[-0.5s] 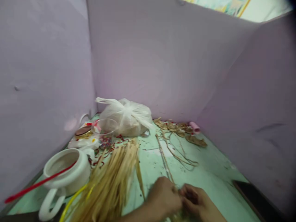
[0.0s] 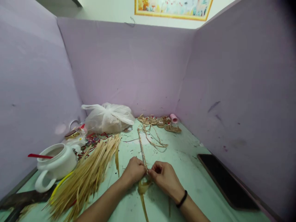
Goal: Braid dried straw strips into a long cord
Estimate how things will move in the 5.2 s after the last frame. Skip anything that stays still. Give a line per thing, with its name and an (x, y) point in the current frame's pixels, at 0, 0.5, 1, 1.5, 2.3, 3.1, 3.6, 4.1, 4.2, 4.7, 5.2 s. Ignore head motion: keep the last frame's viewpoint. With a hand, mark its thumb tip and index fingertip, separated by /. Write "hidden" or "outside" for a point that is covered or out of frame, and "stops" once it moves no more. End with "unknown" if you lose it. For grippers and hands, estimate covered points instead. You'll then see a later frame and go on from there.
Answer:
left hand: (144, 171)/(144, 174) (146, 168)/(144, 171) (143, 170)/(141, 175) (143, 178)/(145, 179) (143, 166)/(143, 171) (146, 168)/(141, 173) (144, 171)/(142, 175) (146, 169)/(142, 171) (145, 169)/(142, 172) (144, 172)/(146, 174) (145, 173)/(151, 174)
right hand: (149, 171)/(151, 175) (150, 163)/(150, 168) (145, 168)/(147, 170) (145, 170)/(145, 170) (143, 165)/(146, 170) (145, 172)/(146, 171) (148, 175)/(146, 179) (147, 163)/(146, 167) (145, 164)/(145, 166) (140, 126)/(140, 127) (138, 130)/(138, 130)

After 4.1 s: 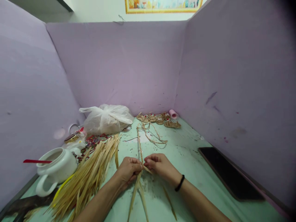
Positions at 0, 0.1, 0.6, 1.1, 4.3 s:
braided straw cord: (141, 154) (141, 154) (143, 151) (144, 150) (135, 131)
left hand: (144, 167)/(141, 170) (144, 167)/(141, 170) (143, 170)/(146, 172) (145, 171)/(151, 171) (129, 154)/(131, 160)
right hand: (145, 161)/(145, 165) (144, 162)/(144, 164) (138, 124)/(139, 126) (137, 129)/(138, 129) (154, 107)/(153, 107)

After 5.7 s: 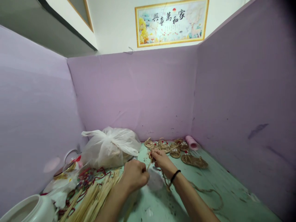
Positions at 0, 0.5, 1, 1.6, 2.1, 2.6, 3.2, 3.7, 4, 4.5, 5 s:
braided straw cord: (151, 163) (142, 168) (137, 165) (144, 158) (149, 167) (146, 171) (148, 168) (146, 164) (147, 165) (148, 170) (150, 165)
left hand: (144, 174)/(145, 177) (135, 160)/(137, 164) (132, 158)/(134, 161) (136, 162)/(138, 165) (149, 174)/(148, 178) (142, 167)/(146, 171) (147, 172)/(148, 175) (146, 163)/(146, 166) (145, 167)/(144, 168) (143, 169)/(143, 171) unknown
right hand: (150, 154)/(151, 157) (140, 166)/(144, 161) (133, 167)/(136, 168) (147, 160)/(148, 159) (148, 165)/(149, 162) (140, 163)/(146, 160) (147, 165)/(148, 165) (144, 159)/(144, 159) (147, 164)/(147, 166) (154, 177)/(152, 180) (161, 166)/(157, 166)

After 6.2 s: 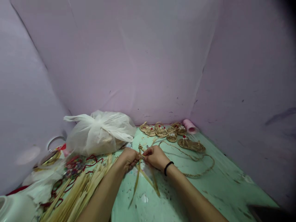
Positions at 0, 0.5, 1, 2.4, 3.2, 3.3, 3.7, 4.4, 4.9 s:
left hand: (143, 157)/(138, 158) (141, 158)/(139, 158) (140, 157)/(139, 158) (142, 154)/(137, 155) (136, 161)/(134, 163) (131, 163)/(130, 165) (124, 154)/(126, 154) (141, 160)/(140, 162) (136, 152)/(139, 153)
right hand: (145, 161)/(143, 158) (144, 156)/(145, 157) (143, 159)/(143, 158) (147, 143)/(145, 146) (143, 157)/(143, 159) (143, 157)/(143, 159) (143, 157)/(144, 158) stops

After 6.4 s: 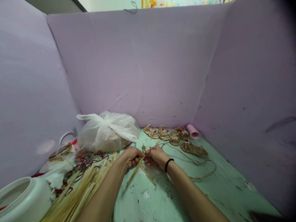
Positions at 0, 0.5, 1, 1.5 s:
left hand: (144, 156)/(141, 157) (139, 160)/(140, 162) (105, 166)/(107, 165) (119, 154)/(114, 152)

